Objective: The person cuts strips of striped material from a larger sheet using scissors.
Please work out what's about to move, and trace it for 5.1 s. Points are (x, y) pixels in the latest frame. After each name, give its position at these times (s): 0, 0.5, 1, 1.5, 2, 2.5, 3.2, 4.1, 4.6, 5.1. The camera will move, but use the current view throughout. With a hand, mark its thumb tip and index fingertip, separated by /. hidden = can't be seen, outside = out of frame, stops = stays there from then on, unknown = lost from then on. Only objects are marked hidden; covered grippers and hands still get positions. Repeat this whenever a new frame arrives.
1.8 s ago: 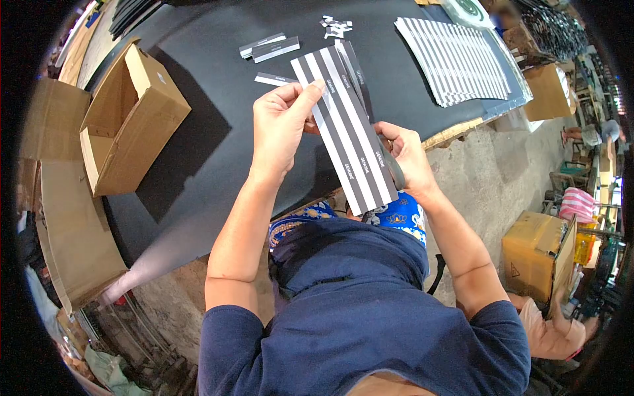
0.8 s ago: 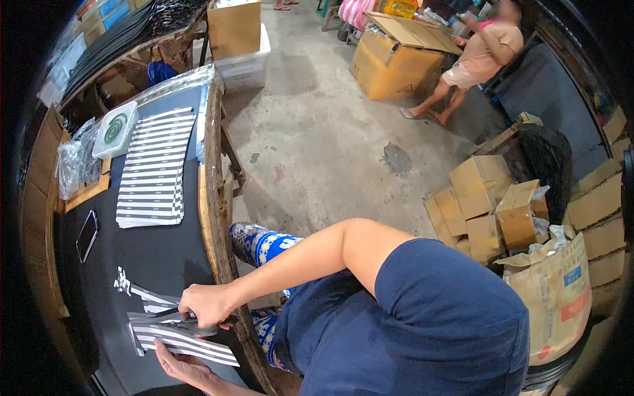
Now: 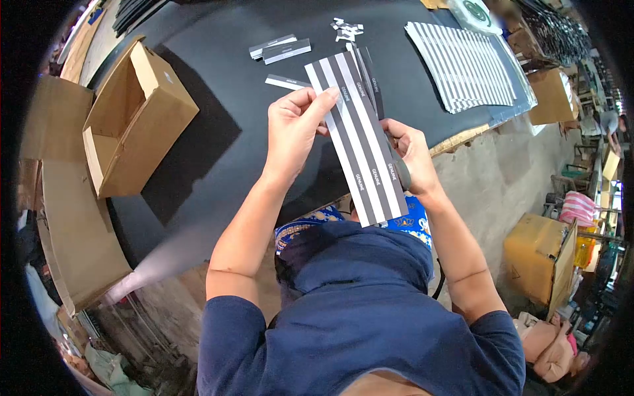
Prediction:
black-and-white striped label sheet: (358, 139) (354, 137) (353, 137) (352, 136) (352, 134) (352, 134) (349, 123) (391, 68) (387, 82) (387, 85)
large black scissors: (384, 137) (381, 133) (379, 133) (377, 131) (377, 130) (377, 131) (391, 118) (414, 176) (406, 165) (406, 164)
left hand: (332, 94)/(336, 102) (327, 90)/(333, 103) (325, 90)/(329, 101) (326, 89)/(330, 100) (326, 89)/(329, 104) (327, 89)/(330, 101) (328, 86)/(332, 101) (375, 74)/(372, 84) (372, 81)/(369, 93) (371, 81)/(368, 92)
right hand: (363, 153)/(365, 134) (361, 148)/(363, 131) (358, 147)/(360, 130) (358, 146)/(360, 129) (357, 146)/(358, 131) (359, 147)/(361, 134) (370, 143)/(376, 122) (398, 203)/(405, 188) (389, 193)/(397, 177) (390, 190)/(396, 173)

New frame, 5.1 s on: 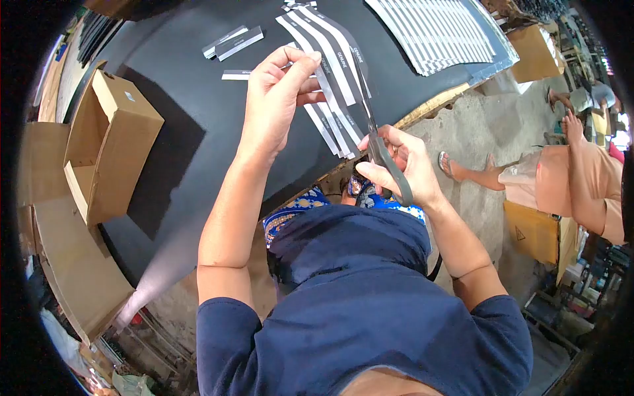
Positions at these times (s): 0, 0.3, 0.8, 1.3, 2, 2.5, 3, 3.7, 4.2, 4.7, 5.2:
black-and-white striped label sheet: (334, 54) (331, 53) (331, 54) (330, 56) (325, 53) (327, 52) (327, 50) (323, 51) (301, 41) (304, 42) (310, 46)
large black scissors: (374, 137) (373, 135) (374, 136) (373, 135) (371, 134) (370, 133) (371, 134) (371, 134) (368, 139) (365, 132) (365, 125)
left hand: (315, 54)/(315, 66) (314, 56)/(313, 70) (314, 55)/(314, 66) (314, 55)/(314, 68) (310, 54)/(311, 66) (310, 53)/(310, 65) (309, 53)/(308, 64) (308, 54)/(308, 65) (278, 35)/(283, 45) (294, 47)/(291, 56) (303, 48)/(297, 60)
right hand: (359, 168)/(365, 148) (358, 171)/(367, 151) (358, 170)/(367, 149) (357, 168)/(366, 149) (357, 165)/(365, 150) (356, 164)/(364, 154) (357, 165)/(365, 155) (358, 163)/(363, 155) (358, 171)/(363, 156) (356, 167)/(360, 147) (353, 158)/(354, 133)

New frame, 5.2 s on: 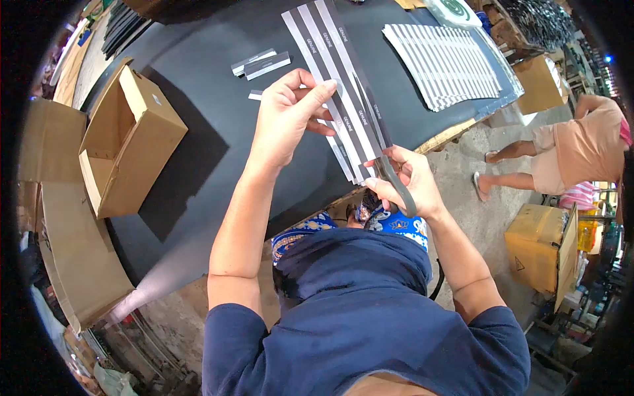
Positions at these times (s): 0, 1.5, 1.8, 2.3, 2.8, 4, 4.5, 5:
black-and-white striped label sheet: (340, 81) (336, 84) (336, 85) (334, 85) (335, 86) (348, 105) stops

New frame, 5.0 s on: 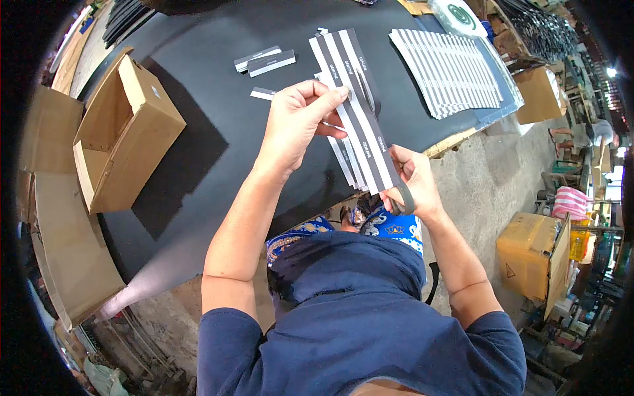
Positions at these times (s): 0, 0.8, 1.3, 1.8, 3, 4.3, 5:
black-and-white striped label sheet: (356, 110) (356, 111) (355, 111) (355, 110) (359, 129) stops
right hand: (373, 184)/(374, 166) (375, 180)/(376, 167) (372, 183)/(375, 164) (371, 182)/(373, 164) (363, 178)/(363, 154) (362, 174)/(363, 151) (362, 172)/(362, 150)

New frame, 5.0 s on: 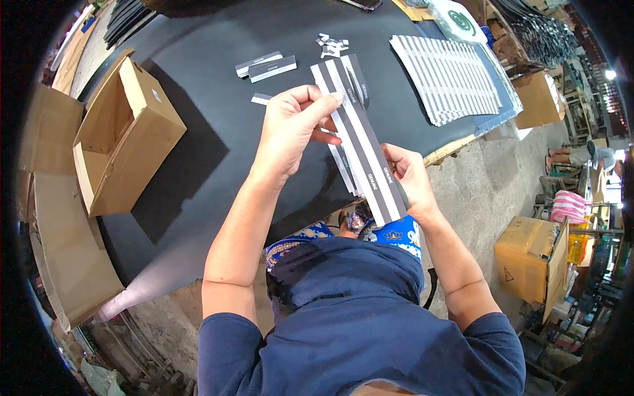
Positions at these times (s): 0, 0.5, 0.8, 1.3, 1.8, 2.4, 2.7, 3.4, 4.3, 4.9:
black-and-white striped label sheet: (359, 140) (359, 139) (360, 140) (351, 147) (357, 153) (355, 154) (356, 155) (356, 155) (354, 152) (352, 151)
large black scissors: (383, 158) (383, 157) (384, 158) (377, 159) (375, 155) stops
left hand: (339, 94)/(333, 110) (339, 95)/(332, 111) (340, 96)/(332, 111) (322, 86)/(323, 96) (332, 91)/(328, 107) stops

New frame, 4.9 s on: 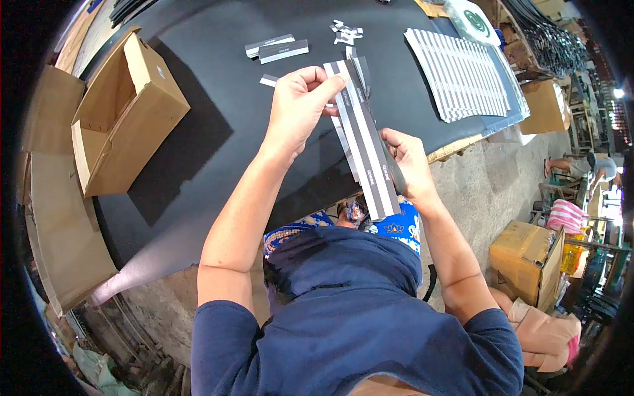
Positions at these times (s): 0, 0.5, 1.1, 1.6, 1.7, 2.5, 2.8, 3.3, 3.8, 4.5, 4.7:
black-and-white striped label sheet: (363, 139) (334, 111) (341, 109) (384, 75) (388, 77) (382, 88) stops
large black scissors: (381, 144) (391, 114) (436, 115) (433, 88) (436, 88) (396, 173) (397, 168) stops
left hand: (345, 77)/(337, 93) (309, 53)/(308, 66) (313, 50)/(308, 70) (380, 113)/(378, 118) (385, 121)/(383, 124) (372, 98)/(370, 105) stops
right hand: (363, 160)/(365, 145) (377, 124)/(373, 125) (398, 142)/(408, 117) (394, 113)/(412, 89) (399, 109)/(418, 85) (377, 203)/(388, 179) (377, 199)/(386, 178) stops

